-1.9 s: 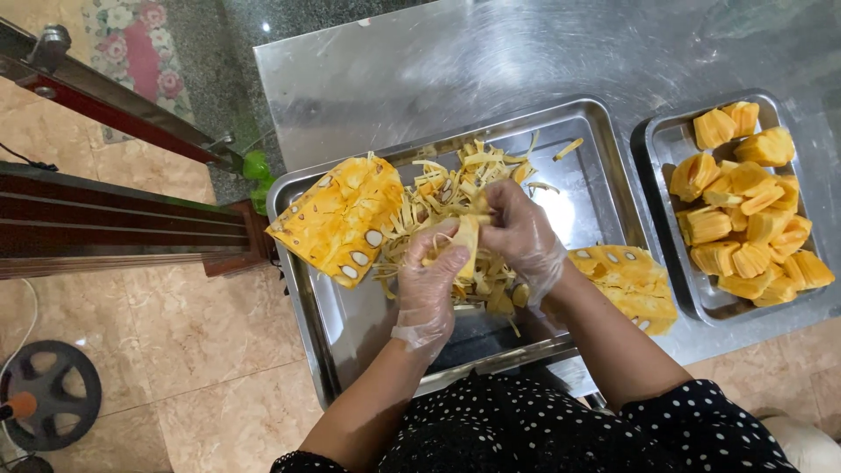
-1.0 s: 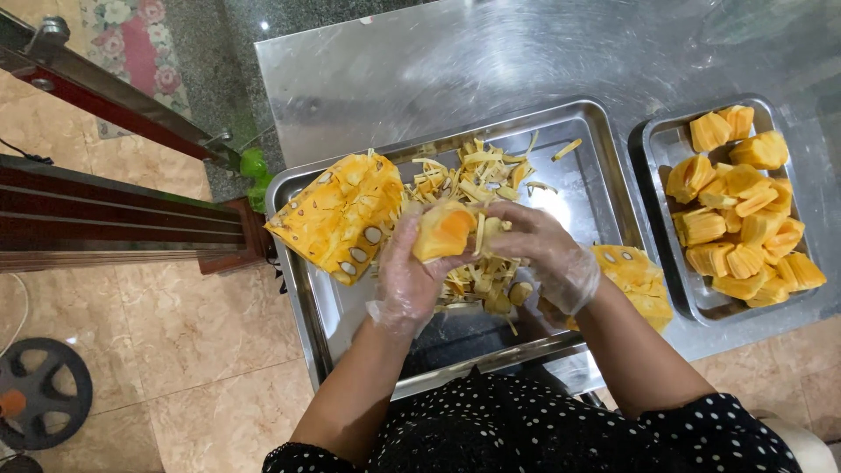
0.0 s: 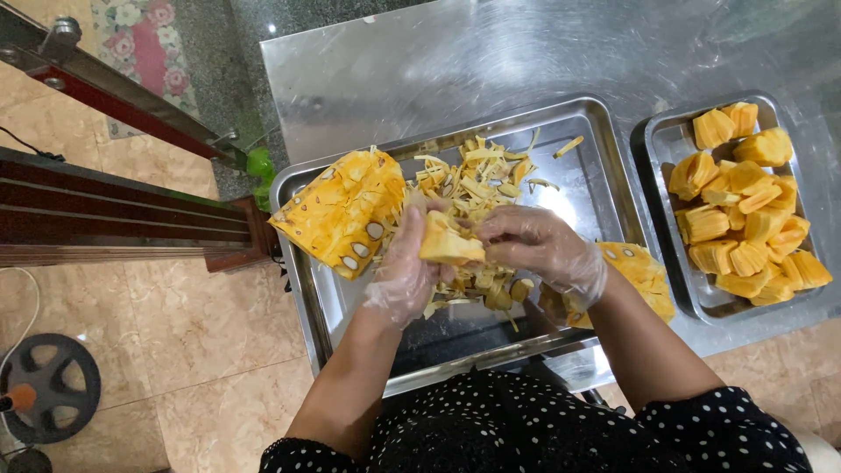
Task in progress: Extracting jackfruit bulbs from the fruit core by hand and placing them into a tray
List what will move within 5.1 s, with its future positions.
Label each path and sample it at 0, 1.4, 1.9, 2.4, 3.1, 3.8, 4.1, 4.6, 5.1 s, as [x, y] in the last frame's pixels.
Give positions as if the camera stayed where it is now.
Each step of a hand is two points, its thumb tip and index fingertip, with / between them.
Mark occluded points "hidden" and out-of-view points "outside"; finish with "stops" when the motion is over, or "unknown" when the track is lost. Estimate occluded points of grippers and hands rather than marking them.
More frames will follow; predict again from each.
yellow jackfruit bulb: [451, 242] [453, 243] [456, 244] [471, 260] [491, 264] [459, 283] [466, 285] [460, 241] [467, 240]
left hand: [410, 208]/[445, 204] [430, 216]/[454, 215] [438, 216]/[461, 217] [463, 219]/[485, 224] [471, 215]/[500, 228] [473, 278]/[468, 257] [481, 305]/[483, 257] [489, 284]/[464, 212] [486, 254]/[471, 199]
right hand: [489, 250]/[474, 240] [475, 267]/[473, 252] [481, 267]/[478, 253] [495, 235]/[493, 230] [473, 205]/[476, 199] [508, 263]/[474, 201] [475, 264]/[465, 247] [481, 245]/[479, 242] [475, 247]/[480, 236]

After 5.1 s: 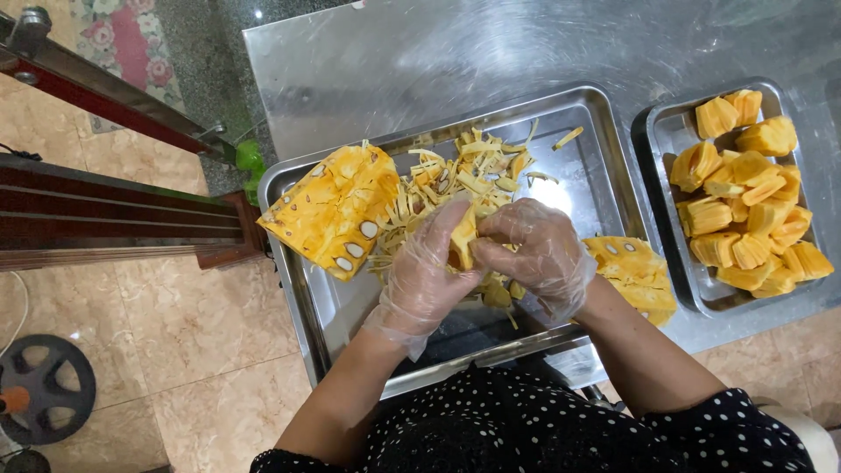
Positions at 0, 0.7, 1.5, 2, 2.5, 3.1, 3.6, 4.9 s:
yellow jackfruit bulb: [463, 238] [469, 238] [424, 213] [429, 202] [425, 209] [449, 223] [457, 244] [414, 217]
left hand: [482, 252]/[467, 196] [491, 261]/[468, 199] [402, 226]/[415, 192] [447, 229]/[408, 185] [420, 226]/[391, 184] [445, 239]/[430, 198] [446, 248]/[441, 214] [394, 211]/[436, 200]
right hand: [471, 245]/[476, 234] [482, 239]/[487, 235] [520, 215]/[524, 199] [455, 254]/[483, 232] [505, 218]/[520, 220] [487, 217]/[491, 220] [515, 200]/[517, 206] [456, 251]/[465, 235]

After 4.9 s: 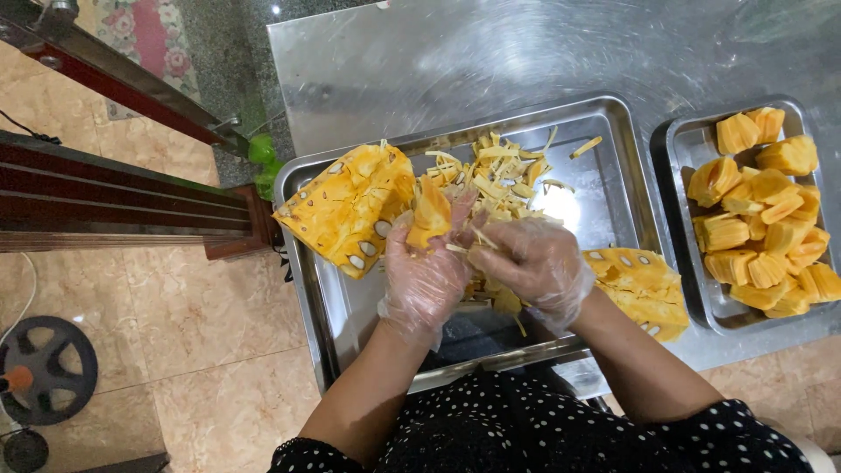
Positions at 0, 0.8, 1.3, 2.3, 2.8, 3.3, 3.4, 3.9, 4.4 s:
yellow jackfruit bulb: [430, 214] [454, 217] [466, 214] [483, 214] [454, 206] [474, 200] [479, 197] [511, 211] [664, 177]
left hand: [411, 207]/[452, 198] [433, 216]/[445, 192] [501, 251]/[431, 183] [451, 214]/[456, 188] [414, 205]/[451, 193] [436, 197]/[460, 188] [445, 194]/[458, 188] [489, 205]/[485, 190] [480, 191]/[506, 183]
right hand: [470, 250]/[480, 234] [481, 249]/[495, 242] [539, 237]/[536, 207] [527, 245]/[538, 182] [496, 265]/[525, 182] [519, 268]/[523, 197] [531, 272]/[530, 206] [501, 270]/[505, 158] [615, 205]/[684, 116]

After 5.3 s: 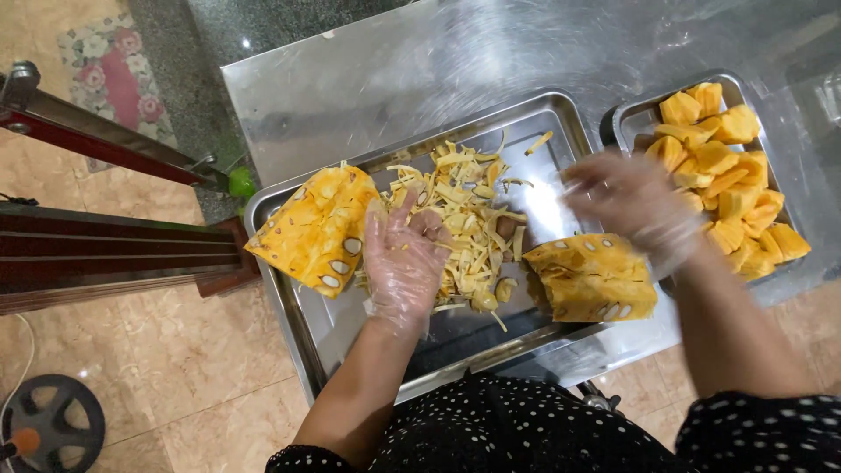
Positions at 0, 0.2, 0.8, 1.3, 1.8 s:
left hand: [373, 211]/[415, 190] [376, 217]/[424, 190] [440, 251]/[417, 218] [419, 238]/[436, 225] [422, 226]/[435, 225]
right hand: [562, 200]/[559, 179] [454, 270]/[452, 245] [476, 260]/[472, 203] [489, 260]/[459, 250] [546, 233]/[455, 254]

